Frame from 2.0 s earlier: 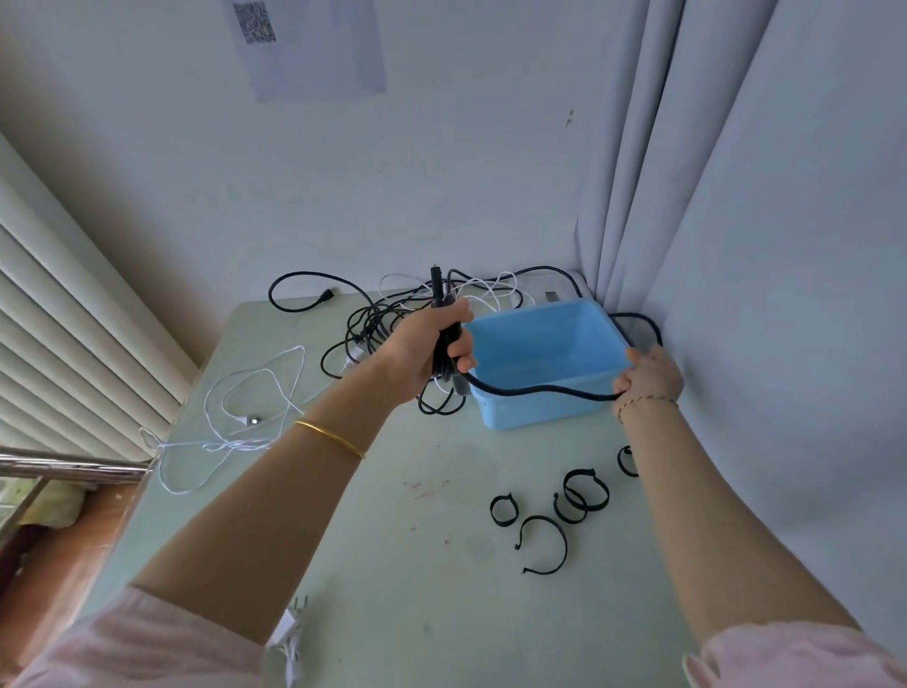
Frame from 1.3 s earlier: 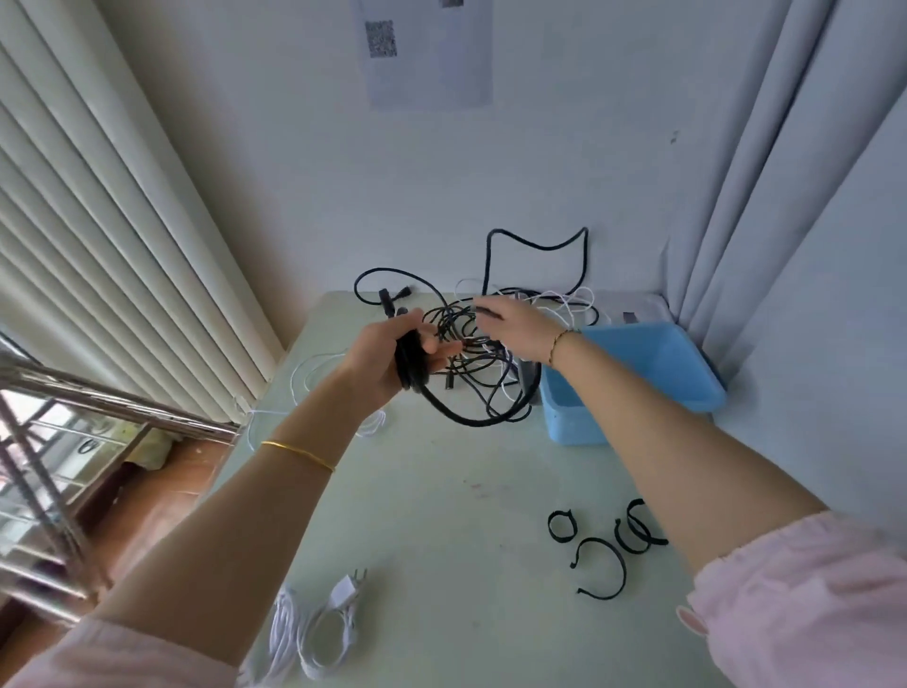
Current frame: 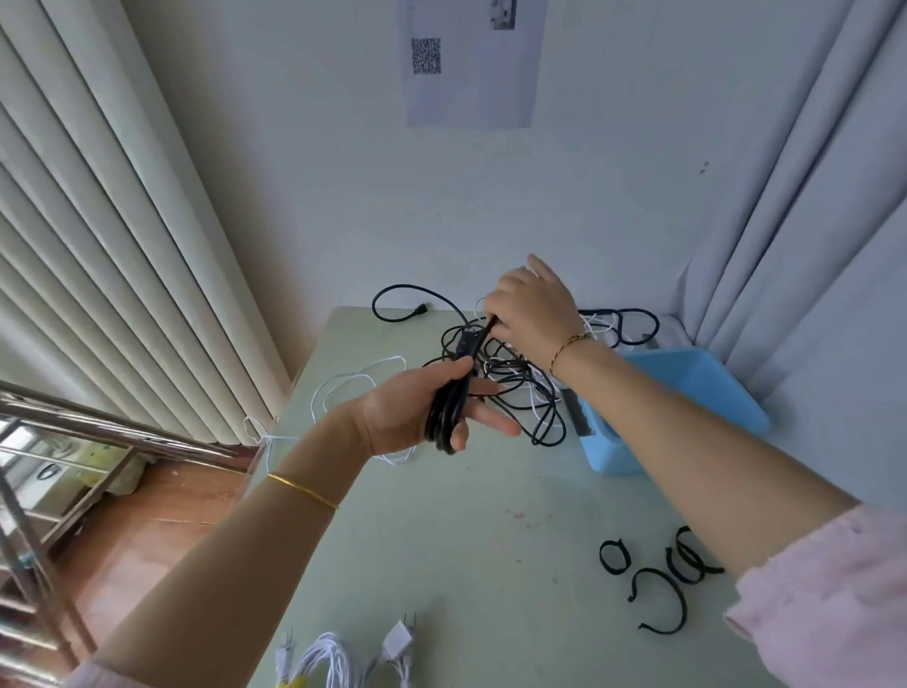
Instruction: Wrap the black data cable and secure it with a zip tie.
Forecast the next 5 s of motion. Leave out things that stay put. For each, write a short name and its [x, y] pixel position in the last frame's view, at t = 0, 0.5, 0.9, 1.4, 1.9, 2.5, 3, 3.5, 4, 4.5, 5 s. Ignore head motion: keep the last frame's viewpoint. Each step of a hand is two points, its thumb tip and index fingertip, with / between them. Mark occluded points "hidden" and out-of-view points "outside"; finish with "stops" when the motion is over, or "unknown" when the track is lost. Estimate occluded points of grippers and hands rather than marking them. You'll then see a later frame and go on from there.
thick black data cable: [451, 400] [431, 358] [424, 334] [460, 370] [463, 387] [411, 327] [456, 363] [471, 407] [455, 384] [434, 347] [468, 416]
left hand: [475, 363]/[499, 396] [423, 327]/[457, 339] [404, 295]/[447, 308] [474, 339]/[503, 349] [500, 397]/[492, 398] [397, 280]/[420, 307] [459, 324]/[507, 350] [505, 379]/[511, 410] [432, 331]/[472, 349] [415, 292]/[465, 315] [490, 379]/[523, 415]
right hand: [491, 322]/[492, 313] [461, 335]/[457, 325] [465, 377]/[456, 355] [496, 389]/[481, 393] [503, 328]/[513, 338] [449, 401]/[439, 385] [481, 408]/[510, 410] [516, 338]/[521, 348] [464, 360]/[476, 368] [470, 426]/[463, 432] [541, 342]/[530, 354]

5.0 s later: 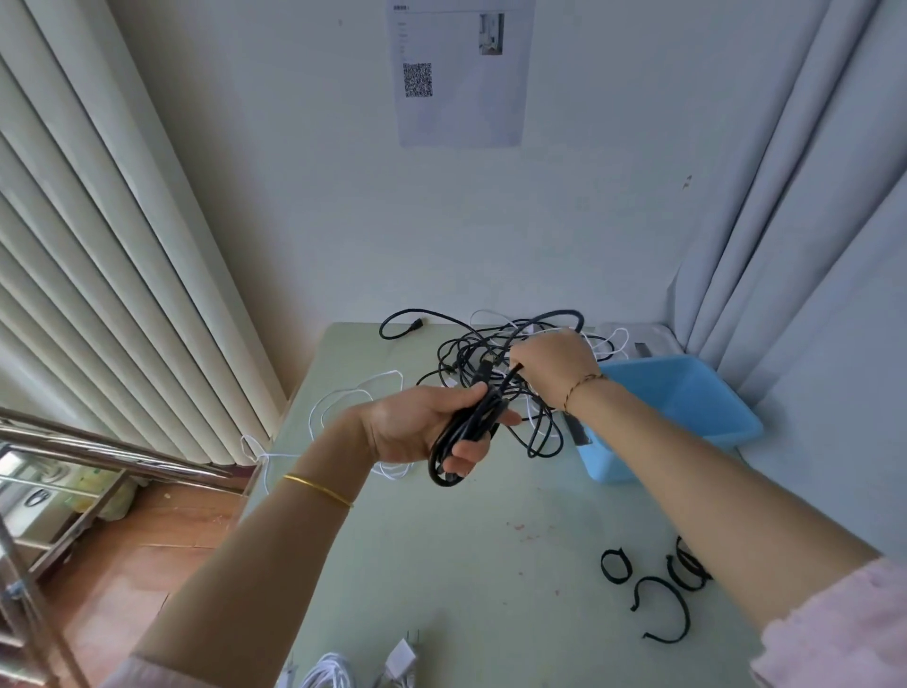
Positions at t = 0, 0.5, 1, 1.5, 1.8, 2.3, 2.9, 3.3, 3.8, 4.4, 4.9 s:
thick black data cable: [468, 428] [456, 407] [424, 350] [465, 410] [473, 419] [460, 383] [442, 342] [470, 369] [459, 389] [436, 370] [459, 373]
left hand: [489, 391]/[522, 426] [463, 358]/[488, 402] [400, 304]/[440, 322] [479, 360]/[514, 402] [498, 377]/[506, 416] [465, 341]/[494, 383] [419, 292]/[465, 308] [471, 312]/[524, 353] [468, 345]/[484, 388] [412, 326]/[457, 342] [446, 318]/[494, 348]
right hand: [537, 354]/[526, 366] [491, 359]/[484, 366] [463, 434]/[452, 431] [527, 375]/[512, 375] [533, 366]/[521, 350] [496, 362]/[487, 344] [480, 443]/[470, 442] [513, 358]/[508, 362] [509, 323]/[510, 330] [469, 420]/[465, 418] [501, 410]/[482, 390]

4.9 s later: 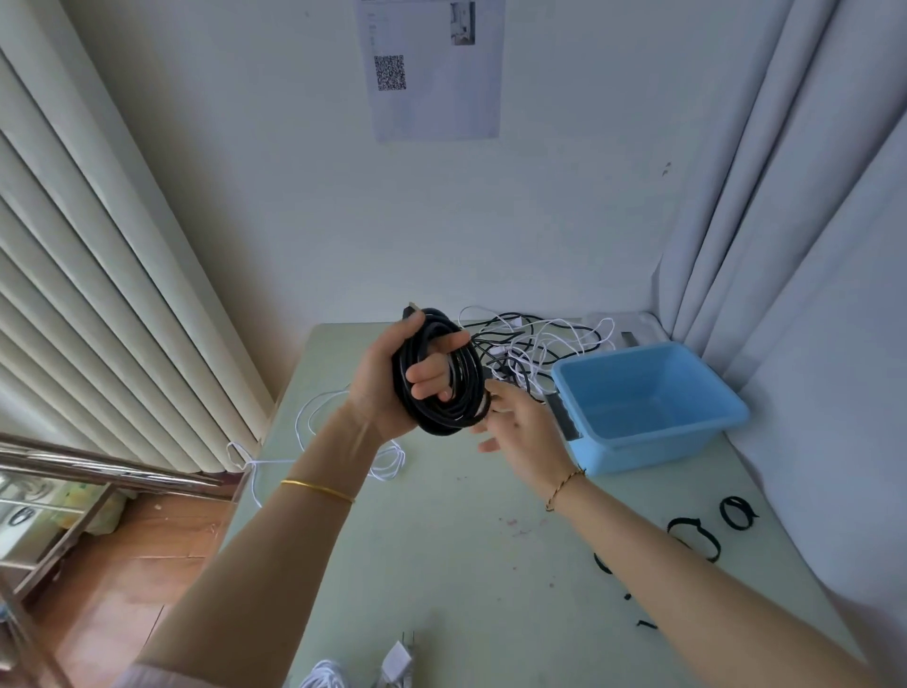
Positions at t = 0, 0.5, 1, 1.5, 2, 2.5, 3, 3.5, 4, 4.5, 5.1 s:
thick black data cable: [442, 372] [473, 382] [526, 430] [560, 489] [554, 429] [576, 474] [615, 486] [611, 491] [589, 496] [606, 511] [589, 504]
black cable tie: [641, 616] [641, 616] [641, 616] [641, 616] [641, 616] [641, 616] [641, 616] [657, 598] [667, 510] [681, 508] [684, 498]
left hand: [426, 316]/[476, 344] [461, 355]/[492, 372] [490, 364]/[498, 385] [546, 466]/[549, 442] [526, 412]/[519, 408] [579, 425]/[575, 440] [615, 412]/[626, 428] [615, 425]/[622, 432] [598, 432]/[607, 438] [619, 437]/[637, 446] [598, 425]/[616, 425]
right hand: [486, 407]/[467, 387] [485, 394]/[481, 362] [543, 409]/[525, 365] [552, 450]/[522, 416] [566, 414]/[569, 415] [576, 444]/[569, 429] [622, 432]/[623, 422] [666, 564]/[651, 568] [676, 491]/[668, 495] [608, 475]/[610, 487] [605, 420]/[584, 457]

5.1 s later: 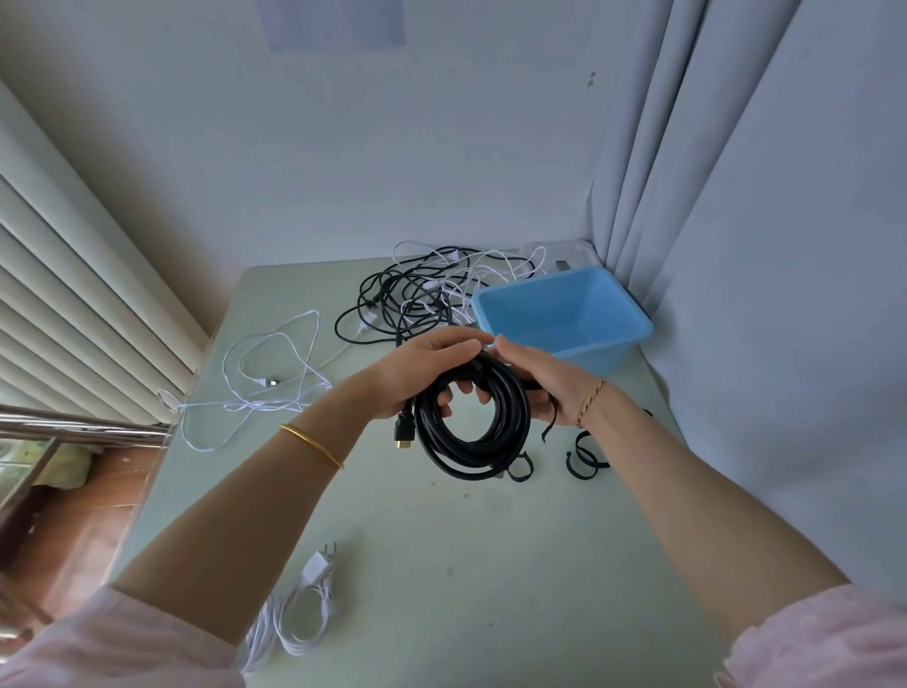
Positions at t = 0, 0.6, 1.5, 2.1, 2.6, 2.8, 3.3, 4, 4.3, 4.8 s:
thick black data cable: [471, 417] [469, 417] [459, 416] [445, 407] [442, 393] [444, 389] [440, 364] [450, 364] stops
black cable tie: [547, 404] [546, 409] [499, 321] [482, 322] [466, 335] [459, 340] [441, 318] [460, 313] stops
left hand: [479, 344]/[499, 343] [481, 371]/[501, 356] [480, 352]/[488, 351] [465, 344]/[446, 346] [445, 327]/[432, 331] [453, 324]/[437, 334] [448, 295]/[436, 310] [458, 294]/[445, 315] [463, 288]/[446, 300] [471, 297]/[456, 303]
right hand: [488, 339]/[469, 375] [482, 361]/[453, 359] [479, 335]/[489, 318] [476, 315]/[482, 318] [454, 332]/[458, 332] [462, 341]/[459, 338] [427, 319]/[438, 319] [458, 330]/[456, 301] [452, 323]/[462, 293] [462, 327]/[464, 238]

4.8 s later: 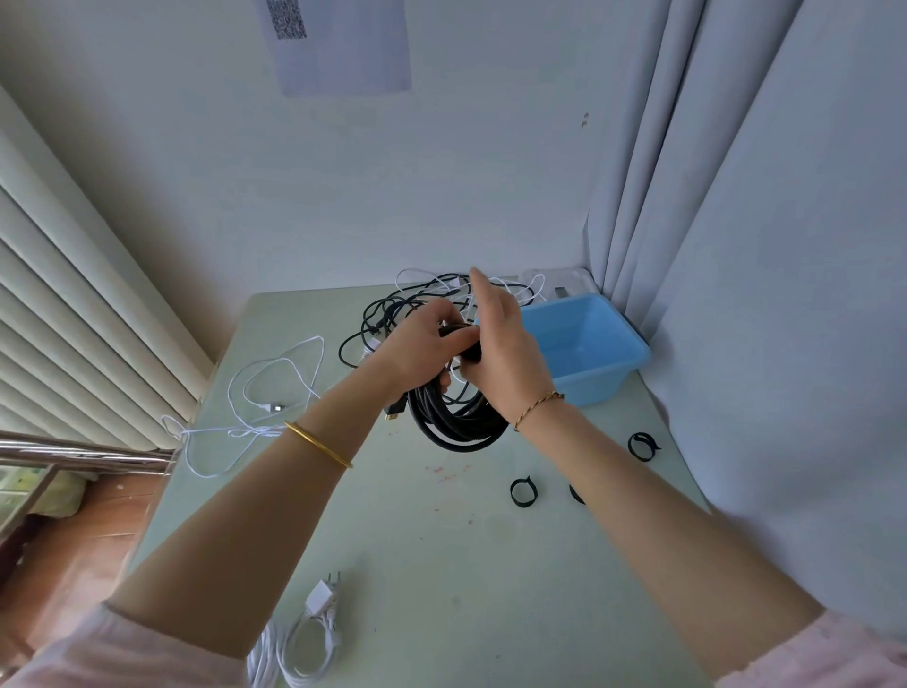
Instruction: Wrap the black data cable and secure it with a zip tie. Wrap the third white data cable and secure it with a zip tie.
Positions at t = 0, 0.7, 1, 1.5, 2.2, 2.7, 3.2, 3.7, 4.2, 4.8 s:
thick black data cable: [455, 393] [413, 417] [350, 472] [301, 538] [309, 556] stops
black cable tie: [469, 345] [435, 367] [364, 420] [299, 494] [297, 518] stops
white data cable: [264, 406] [264, 406] [264, 406] [264, 406] [264, 406] [339, 407] [421, 349] [484, 348] [434, 461] [447, 486]
left hand: [477, 327]/[462, 332] [423, 355]/[411, 346] [355, 412]/[347, 413] [293, 487]/[292, 499] [268, 452]/[275, 423] [347, 435]/[352, 428] [368, 366]/[370, 340] [417, 323]/[426, 340] [363, 329]/[372, 328] [370, 292]/[383, 302]
right hand: [468, 355]/[469, 270] [405, 383]/[428, 362] [338, 436]/[359, 417] [304, 508]/[302, 493] [348, 455]/[353, 459] [356, 424]/[354, 392] [433, 311]/[405, 242] [496, 234]/[483, 211] [498, 400]/[492, 392] [470, 401]/[451, 377]

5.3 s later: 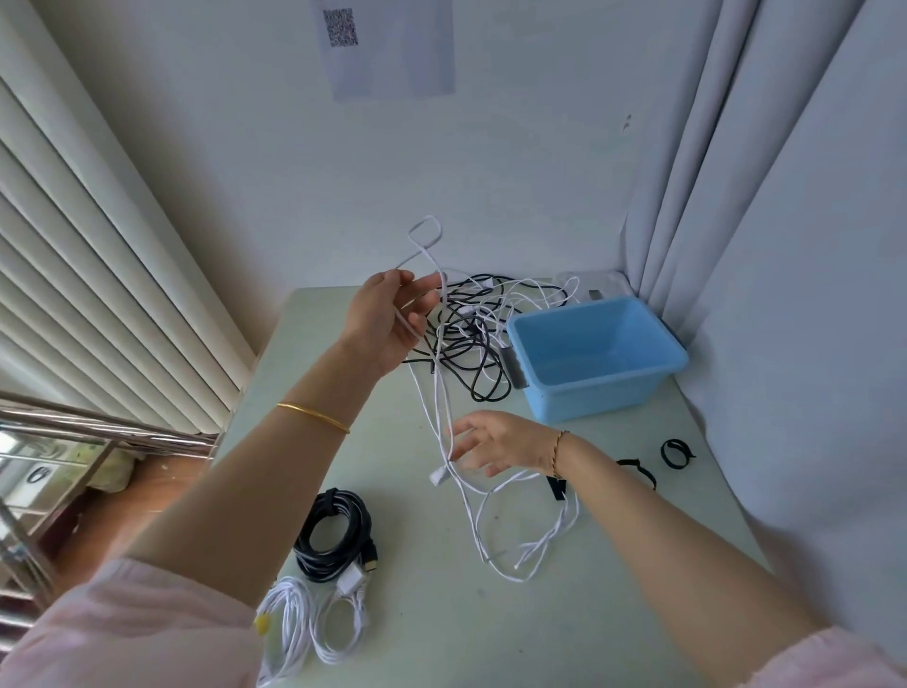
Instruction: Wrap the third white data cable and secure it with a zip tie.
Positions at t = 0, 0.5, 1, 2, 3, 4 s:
white data cable: [475, 479] [497, 501] [513, 519] [514, 503] [533, 513] [527, 496]
left hand: [396, 277]/[408, 280] [418, 408]/[431, 413] [516, 416]/[517, 411] [485, 344]/[501, 341] [481, 303]/[516, 307] [435, 292]/[438, 280]
right hand: [459, 462]/[447, 443] [536, 412]/[526, 408] [533, 427]/[523, 417] [516, 436]/[511, 451] [556, 479]/[575, 499] [528, 403]/[536, 401]

